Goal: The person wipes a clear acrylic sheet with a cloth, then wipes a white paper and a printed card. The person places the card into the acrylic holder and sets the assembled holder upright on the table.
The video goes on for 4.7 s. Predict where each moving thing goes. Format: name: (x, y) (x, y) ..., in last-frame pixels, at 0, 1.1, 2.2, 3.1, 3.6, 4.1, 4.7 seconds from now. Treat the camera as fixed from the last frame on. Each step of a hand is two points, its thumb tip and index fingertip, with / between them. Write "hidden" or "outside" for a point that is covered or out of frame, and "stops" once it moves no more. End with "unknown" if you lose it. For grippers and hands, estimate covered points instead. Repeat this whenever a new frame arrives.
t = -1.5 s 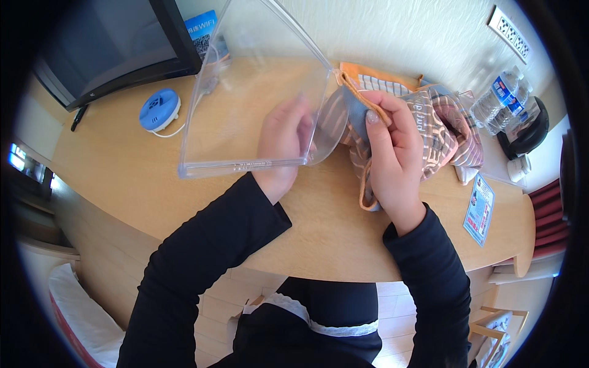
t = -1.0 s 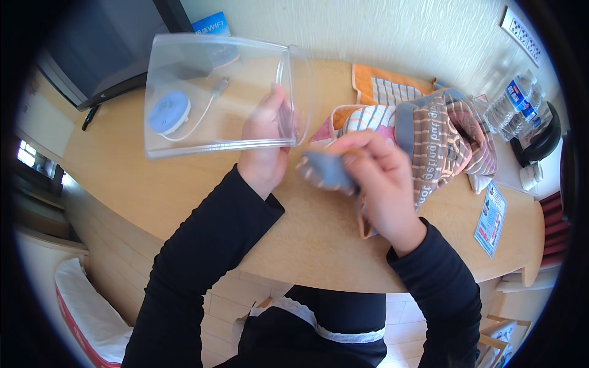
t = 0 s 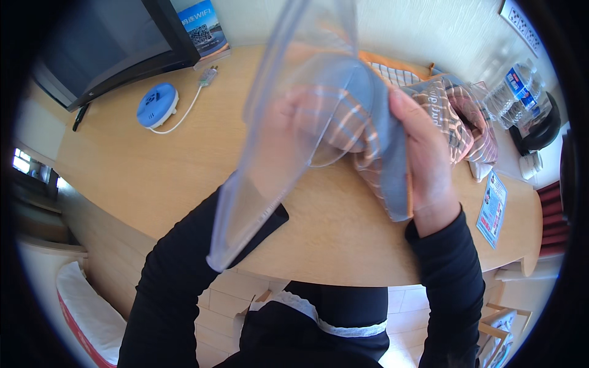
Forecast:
clear acrylic sign holder: (285, 120) (300, 159) (261, 52) (258, 46) (282, 47) (275, 62) (251, 57)
striped patchwork towel: (400, 124) (419, 130) (403, 131) (395, 153) stops
blue printed card with white back: (491, 209) (491, 209) (491, 209) (491, 209) (477, 225) (479, 222) (529, 201)
left hand: (314, 90)/(323, 106) (322, 97)/(331, 84) (259, 85)/(270, 83) (263, 88)/(262, 73) (263, 85)/(258, 79) (263, 95)/(240, 85) (314, 80)/(302, 53)
right hand: (393, 94)/(353, 86) (374, 99)/(324, 109) (326, 163)/(315, 172) (465, 138)/(473, 107) (448, 281)/(475, 253) (450, 275)/(474, 250) (516, 266)/(516, 249)

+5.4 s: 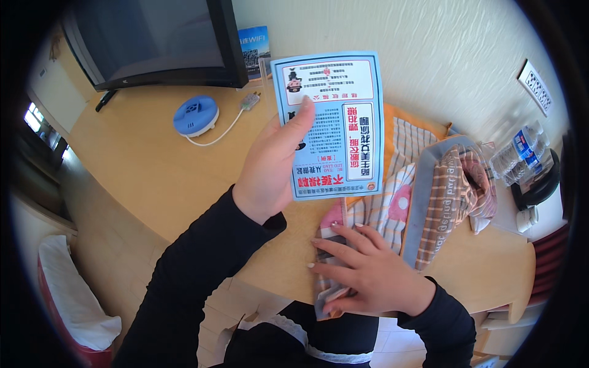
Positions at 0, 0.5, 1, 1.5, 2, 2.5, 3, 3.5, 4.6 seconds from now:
striped patchwork towel: (410, 193) (445, 170) (441, 175) (433, 176) (429, 177) (432, 185) (432, 187) (442, 182) (435, 180)
blue printed card with white back: (329, 126) (345, 220) (333, 209) (336, 242) (321, 239) (321, 239) (318, 238) (323, 236) (327, 233)
left hand: (306, 97)/(338, 96) (330, 233)/(352, 248) (325, 216)/(344, 194) (330, 284)/(327, 281) (338, 261)/(344, 243) (324, 274)/(344, 240) (324, 274)/(340, 241) (339, 270)/(339, 243) (345, 264)/(338, 240)
right hand: (331, 296)/(324, 268) (415, 191)/(418, 186) (398, 220)/(402, 194) (393, 222)/(391, 206) (372, 219)/(371, 205) (374, 231)/(372, 222) (372, 237)/(368, 223) (389, 237)/(385, 221) (383, 224)/(377, 212)

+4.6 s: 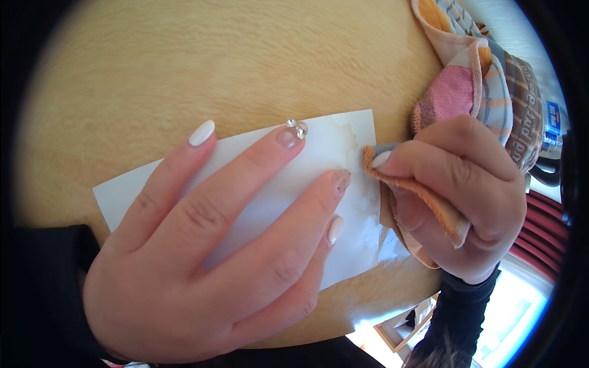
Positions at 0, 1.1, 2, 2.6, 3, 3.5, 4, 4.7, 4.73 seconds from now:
striped patchwork towel: (474, 101) (477, 97) (475, 86) (472, 65) (472, 75) (479, 92) (476, 74) (473, 84) (472, 84)
blue printed card with white back: (253, 198) (251, 201) (233, 208) (220, 198) (224, 192) (258, 185) (244, 176) (183, 216) (185, 214)
left hand: (303, 302)/(282, 236) (308, 306)/(283, 239) (276, 245)/(293, 241) (291, 232)/(303, 211) (299, 229)/(313, 212) (318, 221)/(327, 207) (309, 221)/(325, 213) (254, 246)/(261, 254) (255, 246)/(262, 250)
right hand: (395, 196)/(388, 168) (398, 199)/(387, 164) (386, 170)/(382, 144) (410, 148)/(393, 127) (407, 168)/(402, 144) (417, 174)/(416, 148) (391, 181)/(376, 156) (367, 219)/(382, 182) (364, 220)/(380, 181)

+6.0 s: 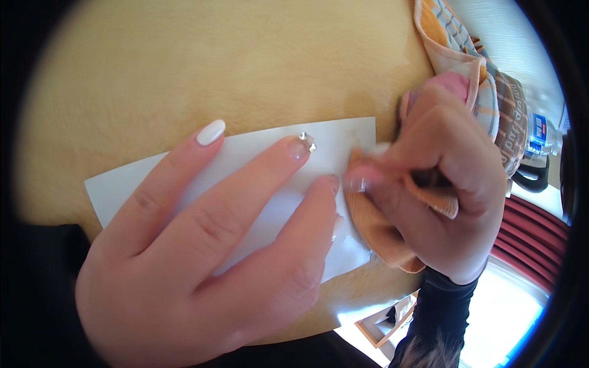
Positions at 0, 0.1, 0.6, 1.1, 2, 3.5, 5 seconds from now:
striped patchwork towel: (474, 97) (477, 98) (481, 131) (462, 157) (474, 163) (465, 125) (455, 131)
blue printed card with white back: (244, 198) (247, 198) (323, 206) (457, 115) (517, 254) (221, 201) (208, 198)
left hand: (283, 269)/(290, 237) (281, 273)/(289, 234) (249, 280)/(295, 219) (250, 128)/(263, 82) (411, 267)/(421, 265) (281, 312)/(296, 266) (263, 283)/(280, 255)
right hand: (355, 164)/(390, 166) (352, 174)/(391, 170) (417, 245)/(436, 231) (479, 245)/(491, 228) (439, 291)/(479, 250) (345, 239)/(372, 196) (308, 315)/(374, 262)

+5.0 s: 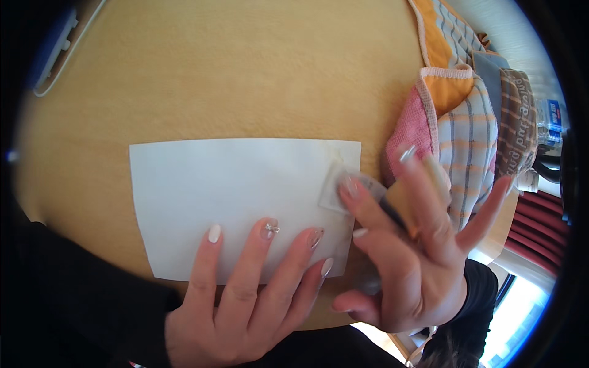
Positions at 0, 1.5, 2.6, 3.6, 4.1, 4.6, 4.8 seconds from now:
striped patchwork towel: (460, 133) (458, 130) (460, 121) (458, 119) (462, 111) (465, 111) (468, 111)
blue printed card with white back: (244, 210) (241, 213) (234, 210) (231, 207) (242, 199) (243, 204) (246, 206)
left hand: (293, 284)/(307, 258) (304, 295)/(303, 251) (301, 284)/(306, 246) (300, 280)/(307, 242) (302, 273)/(318, 238) (305, 277)/(306, 244) (302, 281)/(305, 247)
right hand: (326, 308)/(391, 264) (292, 307)/(356, 256) (288, 298)/(360, 231) (300, 284)/(367, 187) (301, 269)/(373, 185) (320, 259)/(374, 167) (330, 256)/(370, 171)

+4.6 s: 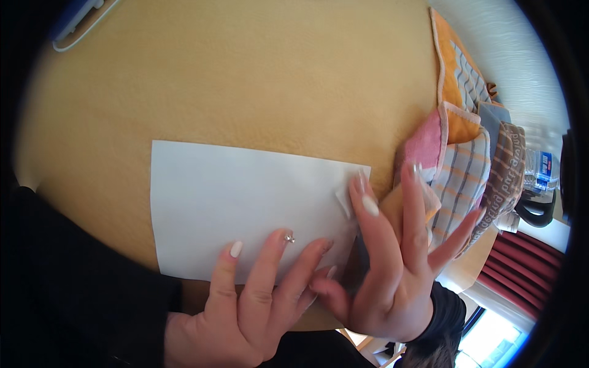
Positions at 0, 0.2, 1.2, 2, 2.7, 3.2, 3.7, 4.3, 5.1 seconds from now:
striped patchwork towel: (460, 158) (462, 158) (464, 157) (465, 168) (447, 164) (450, 172) (443, 161) (473, 172) (460, 178)
blue printed card with white back: (256, 216) (255, 217) (252, 221) (242, 228) (236, 225) (243, 223) (236, 229) (280, 206) (270, 205)
left hand: (292, 284)/(298, 255) (288, 287)/(296, 258) (288, 289)/(304, 259) (280, 291)/(308, 265) (275, 294)/(301, 264) (272, 292)/(308, 269) (271, 296)/(299, 271) (302, 280)/(331, 264) (297, 277)/(302, 275)
right hand: (312, 271)/(373, 197) (318, 268)/(368, 199) (315, 262)/(373, 184) (303, 269)/(357, 181) (299, 312)/(336, 230) (305, 313)/(357, 231) (355, 267)/(371, 224) (406, 228)/(408, 201) (343, 291)/(354, 248)

